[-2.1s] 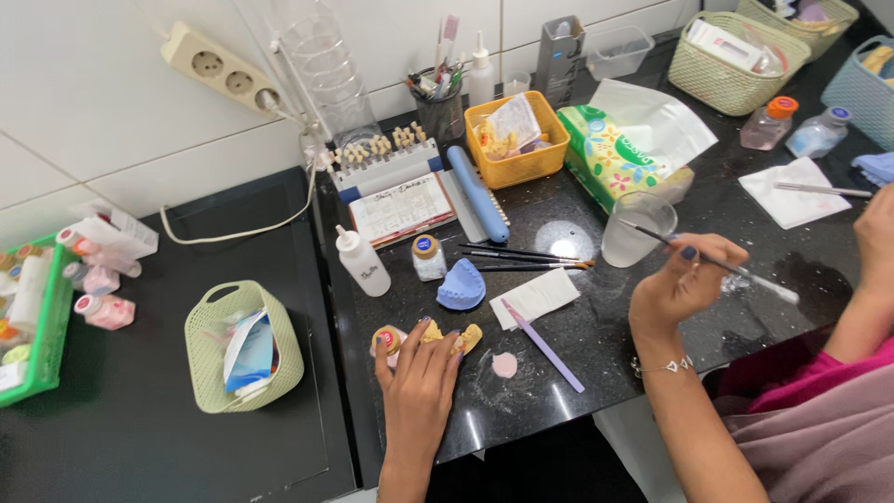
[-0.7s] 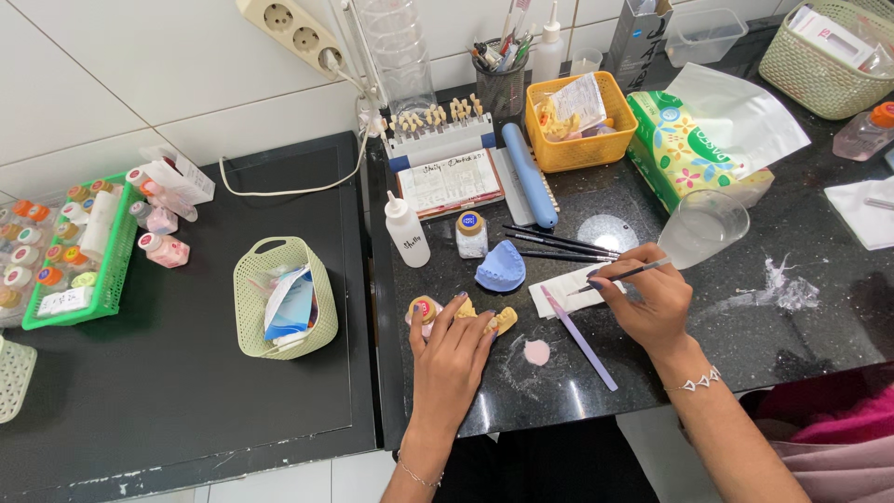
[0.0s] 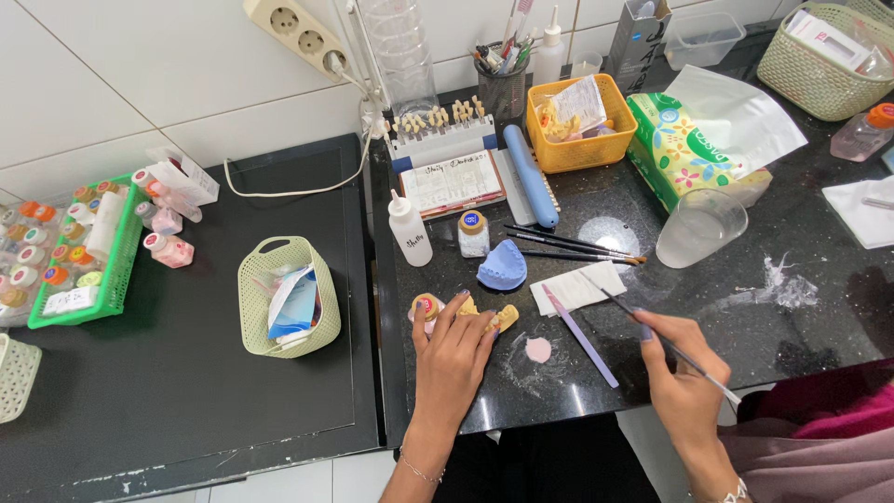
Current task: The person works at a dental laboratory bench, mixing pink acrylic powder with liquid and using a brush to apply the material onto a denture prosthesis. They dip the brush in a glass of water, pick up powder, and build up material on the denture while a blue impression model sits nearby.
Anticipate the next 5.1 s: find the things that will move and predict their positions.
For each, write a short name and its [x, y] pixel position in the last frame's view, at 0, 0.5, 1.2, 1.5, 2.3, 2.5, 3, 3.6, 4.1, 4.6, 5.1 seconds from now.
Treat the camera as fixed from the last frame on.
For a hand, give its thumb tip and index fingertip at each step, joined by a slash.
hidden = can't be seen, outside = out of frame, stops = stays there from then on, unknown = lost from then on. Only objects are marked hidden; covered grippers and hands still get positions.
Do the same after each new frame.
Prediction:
long black brush with white tip: [662, 340] [630, 358] [640, 348] [631, 347] [623, 345] [623, 346] [623, 346] [631, 351] [659, 368] [799, 267] [743, 321]
left hand: [492, 332]/[490, 317] [491, 331]/[489, 317] [486, 332]/[484, 319] [481, 335]/[480, 321] [478, 339]/[476, 324] [479, 340]/[476, 327] [479, 341]/[476, 332] [486, 338]/[482, 330] [493, 336]/[492, 329] stops
right hand: [646, 331]/[643, 311] [619, 359]/[612, 336] [641, 349]/[627, 317] [632, 348]/[618, 318] [619, 345]/[615, 315] [618, 345]/[613, 315] [618, 347]/[613, 317] [616, 351]/[624, 328] [638, 340]/[640, 315] [764, 247]/[767, 238] [698, 300]/[701, 288]

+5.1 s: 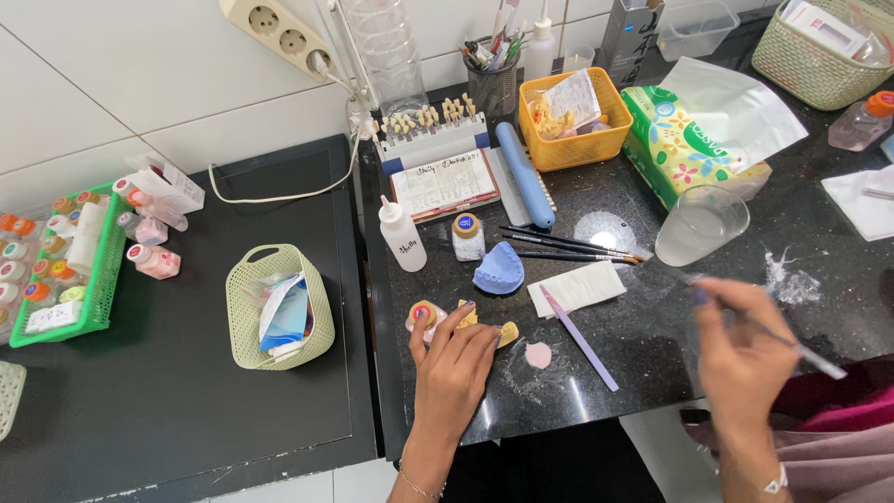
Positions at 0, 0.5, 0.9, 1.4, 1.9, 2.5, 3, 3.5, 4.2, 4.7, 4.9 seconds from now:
long black brush with white tip: [743, 316] [637, 359] [668, 382] [660, 335] [654, 314] [653, 313] [650, 313] [652, 316] [676, 405] [679, 456] [679, 459]
small ivory dental crown: hidden hidden hidden hidden hidden hidden hidden hidden [525, 382] [546, 415] [542, 425]
left hand: [493, 344]/[494, 333] [492, 345]/[496, 330] [499, 347]/[496, 334] [499, 348]/[499, 335] [500, 348]/[500, 335] [501, 346]/[501, 333] [503, 347]/[502, 333] [506, 348]/[504, 334] [522, 383]/[522, 369] [540, 418]/[539, 403] [534, 424]/[537, 410]
right hand: [698, 295]/[701, 283] [628, 356]/[617, 329] [623, 362]/[629, 342] [602, 343]/[588, 336] [603, 332]/[593, 332] [601, 331]/[595, 331] [600, 331]/[592, 332] [601, 334]/[590, 336] [622, 398]/[613, 379] [614, 435]/[619, 424] [620, 439]/[625, 430]

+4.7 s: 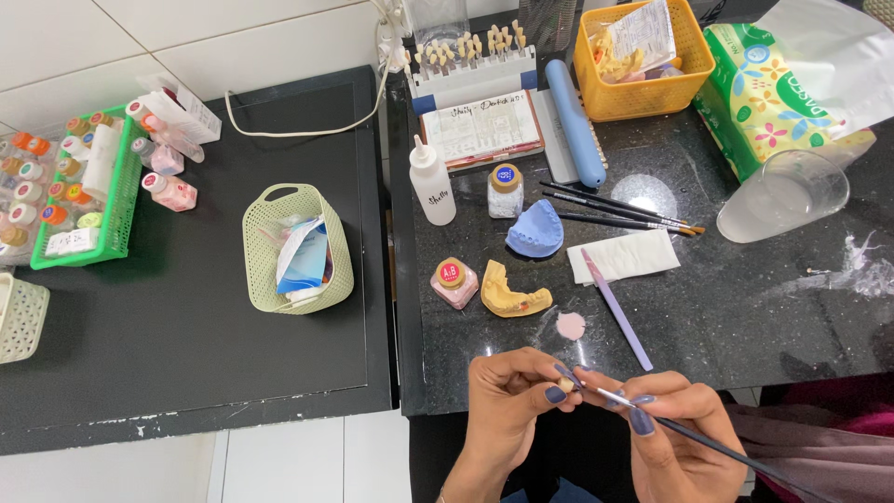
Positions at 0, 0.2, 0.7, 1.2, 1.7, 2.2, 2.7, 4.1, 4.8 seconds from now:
long black brush with white tip: [705, 440] [705, 443] [695, 460] [711, 415] [694, 414] [688, 418] [679, 419] stops
small ivory dental crown: [566, 384] [561, 394] [564, 406] [559, 343] stops
left hand: [560, 387]/[560, 372] [553, 393]/[557, 378] [567, 407]/[558, 390] [556, 349]/[551, 335] stops
right hand: [637, 411]/[643, 401] [642, 416]/[649, 408] [638, 435]/[648, 427] [617, 374]/[624, 366] [610, 373]/[618, 362] [606, 376]/[615, 365] [599, 375]/[611, 366] stops

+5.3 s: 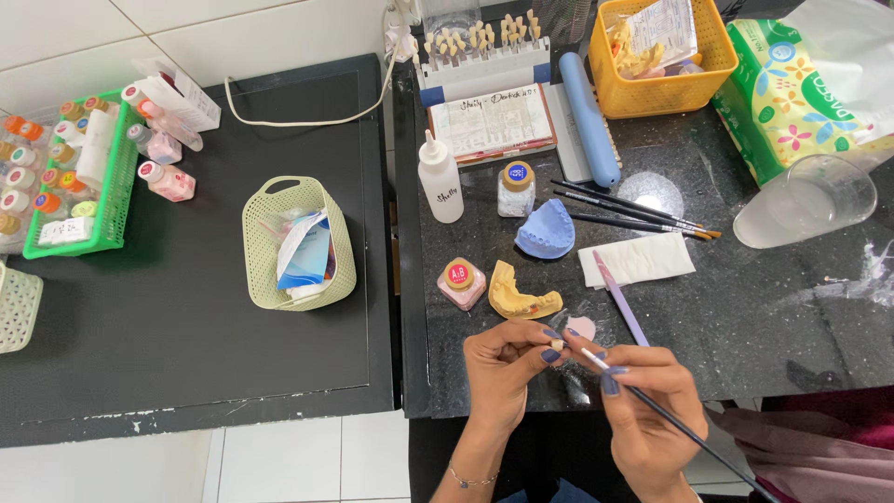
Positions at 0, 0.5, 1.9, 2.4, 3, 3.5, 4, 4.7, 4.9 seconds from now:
long black brush with white tip: [684, 429] [725, 313] [715, 393] [709, 401] [708, 406] [703, 421] [693, 429] stops
right hand: [613, 375]/[625, 367] [628, 323]/[625, 316] [623, 373]/[617, 361] [615, 375]/[611, 366] [613, 378]/[612, 368] [606, 380]/[606, 366] [604, 382]/[607, 373] stops

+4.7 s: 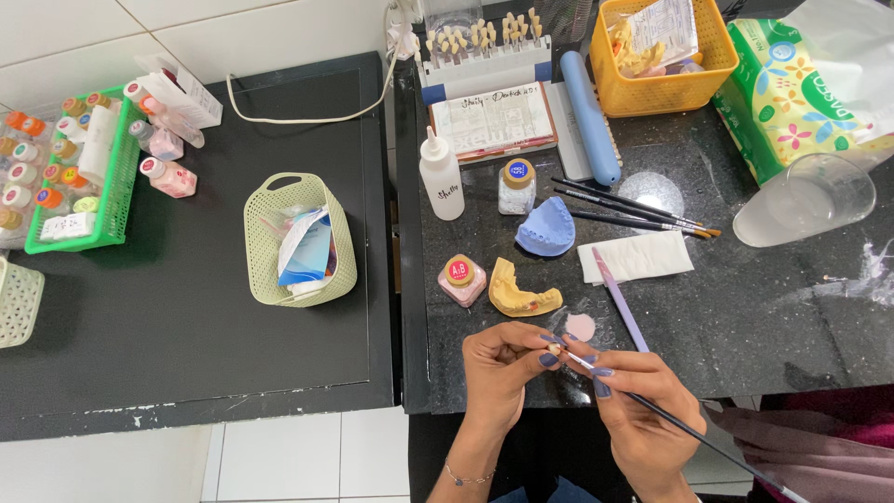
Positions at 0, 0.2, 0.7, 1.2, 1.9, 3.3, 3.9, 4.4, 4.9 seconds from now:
long black brush with white tip: [687, 428] [687, 427] [688, 427] [696, 418] [691, 375] [700, 383] [668, 419] [641, 415] [649, 413]
right hand: [602, 380]/[606, 373] [601, 380]/[607, 373] [601, 381]/[608, 372] [608, 375]/[609, 362] [624, 361]/[611, 354] [624, 364]/[617, 357] [602, 373]/[609, 360] [588, 371]/[596, 360] [596, 367]/[602, 354]

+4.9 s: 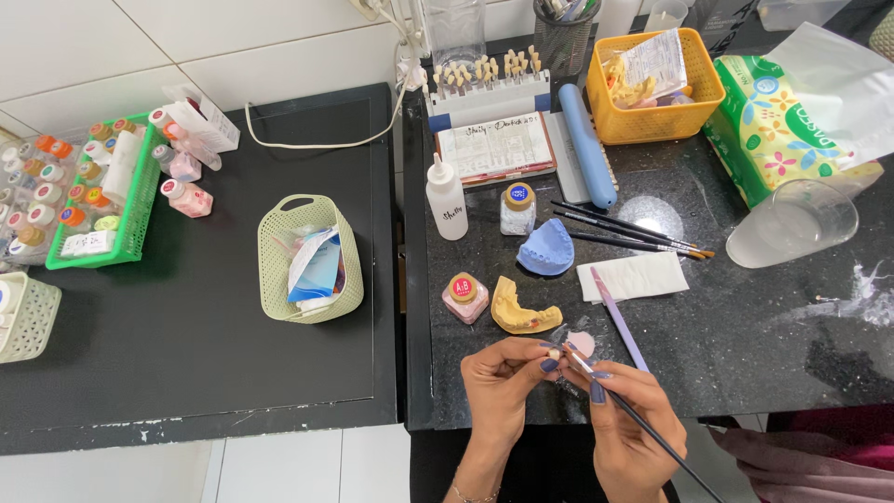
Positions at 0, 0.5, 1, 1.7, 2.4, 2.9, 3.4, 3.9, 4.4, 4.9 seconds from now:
long black brush with white tip: [651, 433] [725, 360] [746, 374] [687, 436] [666, 443] [665, 438] [657, 438] [643, 436] [635, 440] [636, 440]
left hand: [549, 360]/[546, 348] [547, 352]/[545, 340] [549, 354]/[543, 341] [552, 364]/[526, 350] [551, 364]/[526, 356] [551, 361]/[524, 355] [548, 361]/[523, 357] stops
right hand: [598, 387]/[603, 374] [651, 316]/[650, 299] [666, 319]/[665, 301] [607, 385]/[604, 371] [594, 393]/[596, 378] [599, 388]/[597, 375] [593, 388]/[593, 375] [590, 390]/[587, 374] [582, 389]/[580, 374] [580, 389]/[579, 376]

